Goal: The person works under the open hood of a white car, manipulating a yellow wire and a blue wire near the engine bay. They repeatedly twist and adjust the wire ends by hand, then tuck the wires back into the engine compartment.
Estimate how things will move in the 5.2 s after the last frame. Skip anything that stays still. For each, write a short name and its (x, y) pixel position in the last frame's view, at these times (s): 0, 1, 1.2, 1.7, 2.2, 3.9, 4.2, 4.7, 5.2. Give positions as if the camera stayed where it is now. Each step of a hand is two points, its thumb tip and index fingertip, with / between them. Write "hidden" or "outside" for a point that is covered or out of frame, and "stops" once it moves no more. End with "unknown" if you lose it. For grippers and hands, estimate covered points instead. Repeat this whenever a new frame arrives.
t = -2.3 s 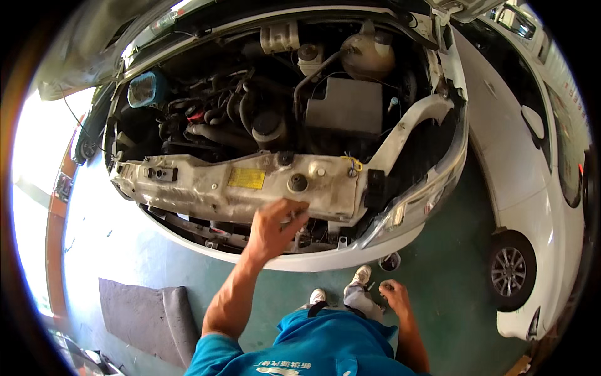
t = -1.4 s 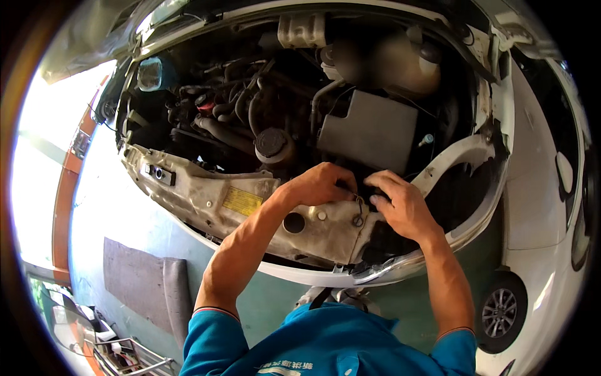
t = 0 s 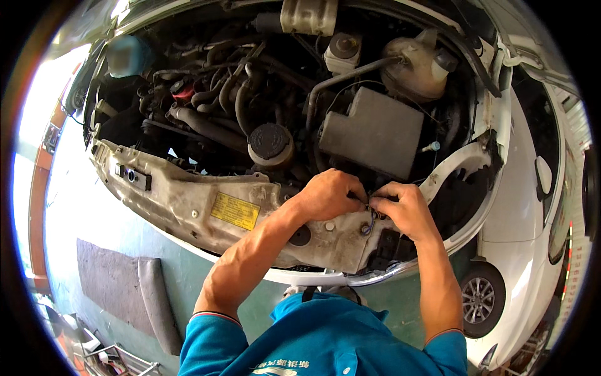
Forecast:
yellow wire: (368, 204) (385, 193) (369, 186) (361, 183) (354, 189) (334, 151) (357, 174) (389, 176) (426, 155)
blue wire: (373, 220) (373, 220) (373, 220) (368, 210) stops
left hand: (359, 209)/(360, 199) (361, 200)/(362, 192) (358, 190)/(360, 184) (358, 186)/(358, 179) (357, 190)/(354, 184) (329, 146)/(328, 142) (357, 174)/(355, 170) (371, 188)/(368, 182) (423, 164)/(416, 162)
right hand: (374, 202)/(374, 197) (412, 176)/(407, 177) (385, 192)/(381, 188) (374, 199)/(374, 185) (375, 194)/(375, 190) (388, 185)/(380, 166) (369, 185)/(373, 162) (416, 156)/(411, 156) (443, 144)/(436, 142)

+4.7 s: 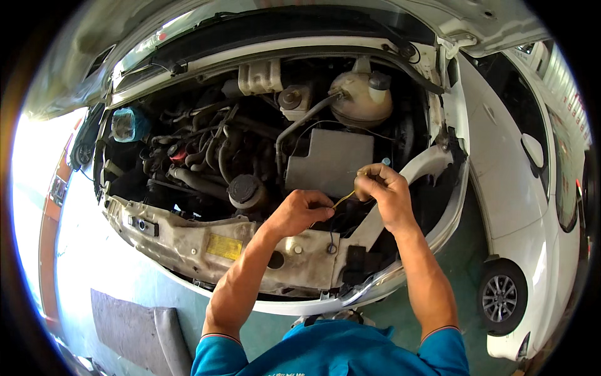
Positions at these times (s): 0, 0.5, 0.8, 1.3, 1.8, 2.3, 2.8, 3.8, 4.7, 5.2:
yellow wire: (344, 198) (376, 172) (377, 172) (346, 162) (314, 145) (315, 142) (330, 151) (330, 154) (343, 172) (343, 172)
blue wire: (332, 235) (332, 235) (332, 235) (332, 235) (332, 235) (332, 235) (332, 235) (361, 198) (366, 202) (367, 204)
left hand: (331, 212)/(331, 208) (372, 181)/(369, 181) (370, 179)/(368, 180) (335, 165)/(334, 167) (307, 149)/(309, 151) (307, 148)/(310, 145) (319, 157)/(320, 158) (321, 159)/(324, 161) (334, 173)/(336, 176) (333, 173)/(336, 176)
right hand: (361, 176)/(358, 177) (387, 158)/(381, 158) (384, 158)/(379, 153) (415, 160)/(412, 154) (421, 152)/(419, 146) (425, 155)/(425, 149) (379, 202)/(379, 194) stops

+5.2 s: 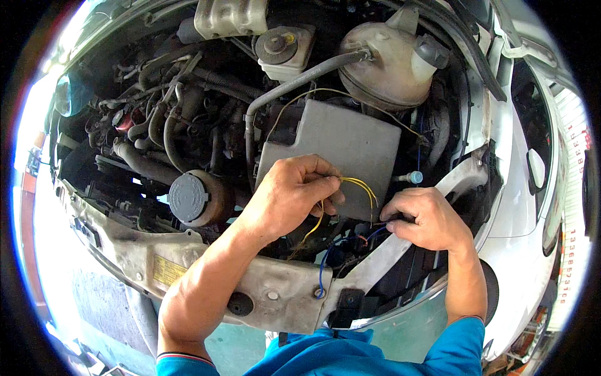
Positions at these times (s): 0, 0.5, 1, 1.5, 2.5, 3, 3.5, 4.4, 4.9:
yellow wire: (349, 180) (351, 179) (354, 182) (362, 185) (367, 206) (341, 202) (344, 188) (357, 180) (351, 170)
left hand: (335, 180)/(337, 181) (335, 180)/(337, 180) (339, 182)/(340, 182) (356, 192)/(350, 193) (361, 212)/(358, 205) (348, 181)/(340, 184) (341, 172)/(338, 179) (346, 180)/(346, 184) (343, 170)/(341, 173)
right hand: (393, 227)/(390, 217) (395, 227)/(388, 213) (376, 219)/(372, 185) (384, 192)/(384, 183) (379, 207)/(385, 208) (386, 199)/(387, 190) (381, 224)/(378, 202) (436, 256)/(434, 250) (434, 246)/(430, 228)

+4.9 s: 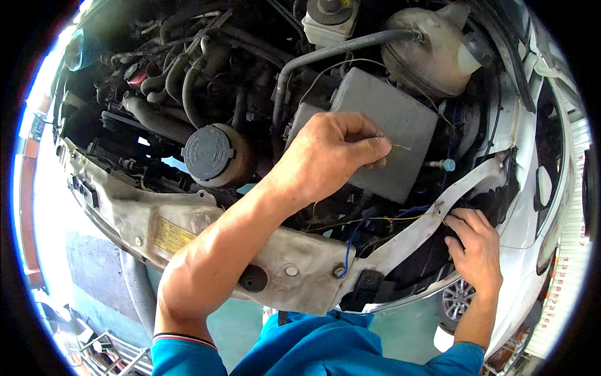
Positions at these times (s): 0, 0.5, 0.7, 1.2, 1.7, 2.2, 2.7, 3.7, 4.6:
yellow wire: (393, 146) (397, 153) (397, 150) (395, 151) (387, 197) (388, 199) (389, 182) (390, 179) (390, 185)
blue wire: (399, 212) (399, 212) (399, 212) (390, 217) (394, 210) (395, 204) (405, 187) (400, 184) (396, 192)
left hand: (387, 144)/(379, 148) (390, 152)/(380, 154) (391, 151)/(381, 152) (386, 151)/(379, 153) (382, 189)/(373, 189) (383, 191)/(373, 192) (386, 181)/(378, 186) (385, 185)/(379, 180) (388, 196)/(383, 187)
right hand: (452, 239)/(452, 220) (437, 216)/(436, 203) (407, 206)/(414, 206) (409, 214)/(408, 207) (406, 208)/(404, 202) (401, 202)/(403, 201) (411, 183)/(411, 194) (411, 189)/(405, 183) (404, 193)/(401, 186)

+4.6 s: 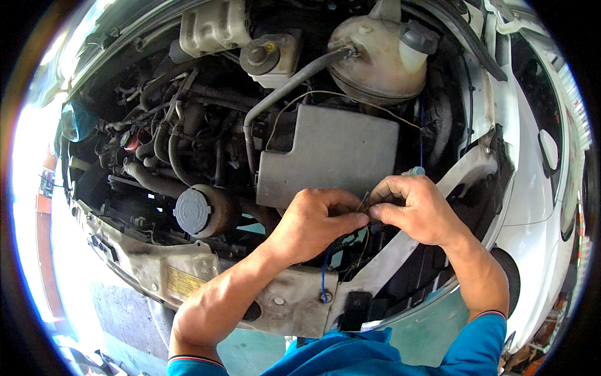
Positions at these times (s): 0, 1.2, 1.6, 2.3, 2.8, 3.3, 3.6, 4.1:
yellow wire: (362, 207) (358, 202) (365, 211) (370, 219) (362, 204) (365, 203) stops
blue wire: (369, 212) (371, 211) (371, 208) (373, 217) (372, 205) stops
left hand: (360, 218)/(357, 210) (362, 215)/(364, 195) (360, 217)/(361, 202) (366, 222)/(364, 211) (354, 202)/(355, 190) (361, 212)/(360, 210) (362, 210)/(364, 206) (362, 209)/(363, 199)

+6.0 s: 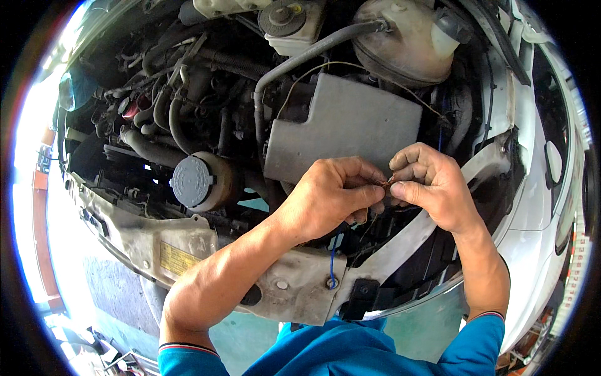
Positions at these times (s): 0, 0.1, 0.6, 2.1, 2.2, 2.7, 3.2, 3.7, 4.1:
yellow wire: (385, 186) (386, 185) (385, 186) (391, 183) (390, 184) (383, 203) (396, 184) stops
blue wire: (391, 185) (391, 184) (389, 184) (398, 181) (398, 181) (404, 183) stops
left hand: (380, 190)/(381, 186) (381, 191)/(381, 185) (383, 191)/(382, 188) (385, 184)/(385, 186) (386, 184)/(387, 186) (395, 185)/(395, 186) stops
right hand: (395, 188)/(394, 170) (395, 188)/(394, 169) (393, 188)/(387, 175) (403, 186)/(399, 175) (403, 185)/(400, 177) (408, 192)/(407, 185) (406, 189)/(403, 184) stops

